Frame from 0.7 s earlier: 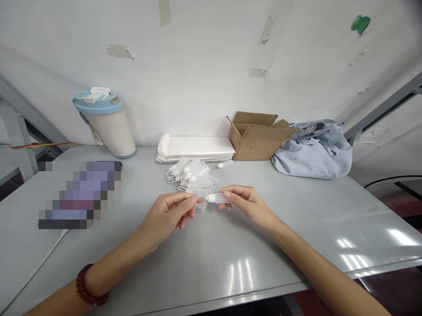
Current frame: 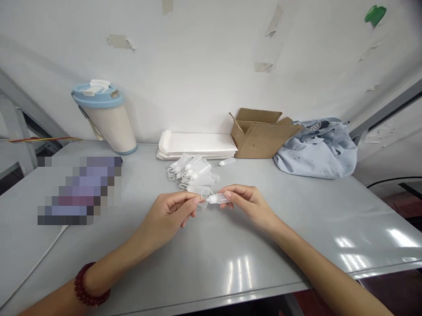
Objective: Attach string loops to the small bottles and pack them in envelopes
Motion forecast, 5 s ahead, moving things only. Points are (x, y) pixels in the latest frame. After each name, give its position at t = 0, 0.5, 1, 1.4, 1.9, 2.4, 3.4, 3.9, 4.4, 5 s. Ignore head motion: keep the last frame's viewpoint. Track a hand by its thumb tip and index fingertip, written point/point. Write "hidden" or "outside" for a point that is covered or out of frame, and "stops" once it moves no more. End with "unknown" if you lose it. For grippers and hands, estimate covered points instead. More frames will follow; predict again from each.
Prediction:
small translucent bottle: (218, 199) (218, 200) (217, 205) (215, 207) (211, 205) (215, 201) (200, 206) stops
small translucent bottle: (227, 162) (227, 162) (227, 162) (227, 162) (227, 162) (227, 162) (232, 164) (222, 184) (222, 188) (217, 195)
left hand: (199, 199)/(199, 213) (201, 204)/(202, 215) (202, 209)/(202, 222) (202, 212)/(200, 225) (200, 205)/(203, 210) (200, 200)/(200, 205) (180, 184)/(179, 189) (194, 191)/(196, 184) (198, 197)/(198, 211) (196, 192)/(191, 212)
right hand: (225, 192)/(216, 197) (225, 193)/(217, 198) (222, 198)/(216, 204) (221, 201)/(216, 207) (217, 205)/(210, 206) (222, 198)/(215, 201) (239, 168)/(233, 163) (230, 176)/(222, 188) (232, 181)/(222, 188) (226, 188)/(216, 196)

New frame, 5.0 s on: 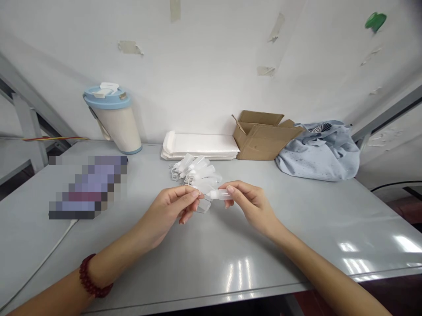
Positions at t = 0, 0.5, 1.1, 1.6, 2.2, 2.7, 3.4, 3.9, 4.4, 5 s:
small translucent bottle: (220, 194) (218, 196) (215, 197) (213, 200) (212, 195) stops
white padded envelope: (201, 144) (201, 144) (201, 144) (201, 144) (201, 144) (197, 144) (194, 152) (236, 202) (256, 189) (264, 184)
left hand: (200, 190)/(194, 210) (200, 190)/(193, 210) (199, 194)/(195, 211) (200, 196)/(197, 213) (190, 180)/(192, 183) (172, 174)/(176, 170) (147, 146)/(167, 158) (206, 199)/(210, 193) (190, 179)/(188, 196) (186, 182)/(187, 183)
right hand: (229, 187)/(219, 195) (227, 189)/(217, 195) (225, 195)/(213, 195) (221, 199)/(210, 200) (234, 175)/(230, 175) (224, 153)/(220, 154) (234, 163)/(225, 169) (219, 222)/(214, 180) (232, 198)/(236, 174) (238, 184)/(240, 165)

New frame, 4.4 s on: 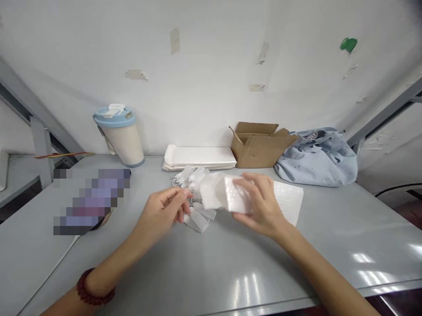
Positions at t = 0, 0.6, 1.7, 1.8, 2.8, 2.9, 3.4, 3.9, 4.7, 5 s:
small translucent bottle: (213, 205) (213, 205) (213, 205) (213, 205) (213, 205) (213, 205) (213, 205) (211, 205) (200, 189) (196, 195)
white padded envelope: (254, 197) (262, 192) (258, 196) (255, 196) (253, 201) (253, 201) (260, 193) (261, 192) (254, 198) (252, 201)
small translucent bottle: hidden (206, 188) (198, 186) (196, 186) (194, 194) (193, 191) hidden hidden hidden hidden
left hand: (191, 190)/(189, 207) (188, 193)/(188, 194) (185, 186)/(184, 188) (186, 188)/(185, 189) (174, 185)/(174, 186) (176, 187)/(176, 188) (192, 201)/(198, 197) (201, 210)/(208, 199) (181, 194)/(185, 191) (187, 196)/(192, 195)
right hand: (233, 208)/(235, 183) (238, 193)/(239, 174) (235, 199)/(232, 179) (233, 200)/(231, 180) (234, 206)/(227, 185) (233, 207)/(227, 185) (238, 194)/(241, 173) (238, 194)/(240, 173) (235, 204)/(230, 183) (234, 208)/(228, 185)

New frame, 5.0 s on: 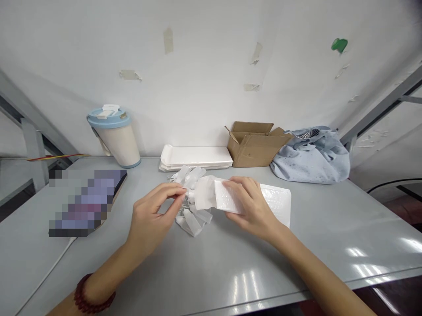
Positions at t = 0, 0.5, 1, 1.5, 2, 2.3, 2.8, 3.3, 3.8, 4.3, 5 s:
white padded envelope: (246, 199) (242, 210) (250, 194) (249, 200) (251, 198) (250, 198) (251, 200) (253, 197) (247, 201) (234, 202) (229, 200)
small translucent bottle: hidden hidden (200, 200) (200, 200) (200, 200) (200, 199) (198, 195) (205, 189) (205, 197) hidden hidden
left hand: (183, 196)/(187, 195) (196, 214)/(210, 216) (183, 197)/(182, 193) (182, 188)/(182, 192) (185, 191)/(191, 191) (185, 191)/(191, 191) (180, 192)/(191, 189) (195, 204)/(206, 195) (204, 208)/(206, 193) (200, 206)/(201, 191) (193, 201)/(203, 202)
right hand: (230, 207)/(224, 185) (224, 218)/(213, 196) (231, 198)/(228, 179) (228, 199)/(223, 181) (227, 198)/(222, 180) (226, 199)/(222, 181) (226, 200)/(221, 182) (228, 197)/(221, 180) (222, 198)/(219, 179) (220, 208)/(214, 182) (228, 207)/(229, 176)

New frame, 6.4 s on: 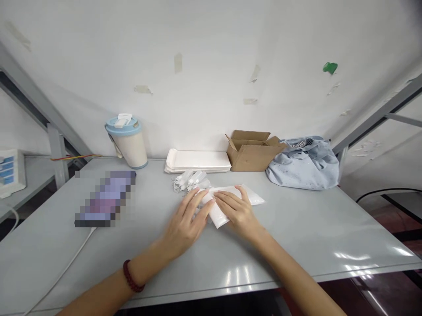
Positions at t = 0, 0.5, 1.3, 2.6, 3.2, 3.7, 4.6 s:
small translucent bottle: (193, 223) (193, 223) (193, 223) hidden (191, 220) (189, 202) (196, 193)
white padded envelope: (230, 203) (239, 179) (245, 182) stops
white padded envelope: (198, 161) (198, 161) (199, 159) (222, 203) (235, 195) (235, 198) (233, 199)
left hand: (203, 214)/(214, 203) (227, 171)/(223, 163) (210, 167)/(209, 162) (205, 203)/(204, 204) (180, 218)/(198, 215) (192, 209)/(197, 205) (198, 198)/(196, 191)
right hand: (224, 204)/(211, 201) (239, 187)/(242, 174) (233, 193)/(234, 180) (217, 220)/(212, 189) (224, 209)/(219, 182) (223, 209)/(216, 187) (219, 211)/(216, 188)

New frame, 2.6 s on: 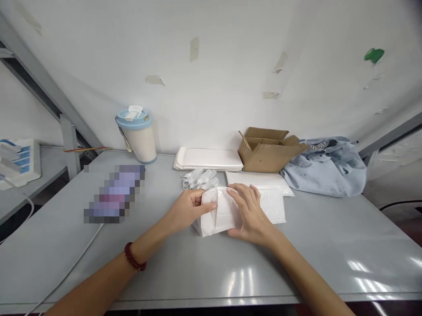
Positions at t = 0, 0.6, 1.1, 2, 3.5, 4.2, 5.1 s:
small translucent bottle: hidden (202, 222) (199, 203) (208, 194) hidden hidden hidden
white padded envelope: (240, 209) (253, 200) (252, 203) (252, 205) (239, 211) (252, 197) (252, 202)
small translucent bottle: (218, 220) (218, 220) (218, 220) (218, 220) hidden (219, 219) (211, 191)
left hand: (218, 206)/(216, 206) (190, 219)/(209, 218) (204, 211)/(208, 207) (211, 200)/(208, 192) (210, 204)/(202, 209) (223, 238)/(236, 241) (205, 192)/(204, 192)
right hand: (229, 224)/(226, 191) (236, 212)/(232, 183) (234, 212)/(228, 188) (230, 213)/(229, 189) (235, 212)/(224, 201) (244, 202)/(241, 184) (240, 205)/(238, 185)

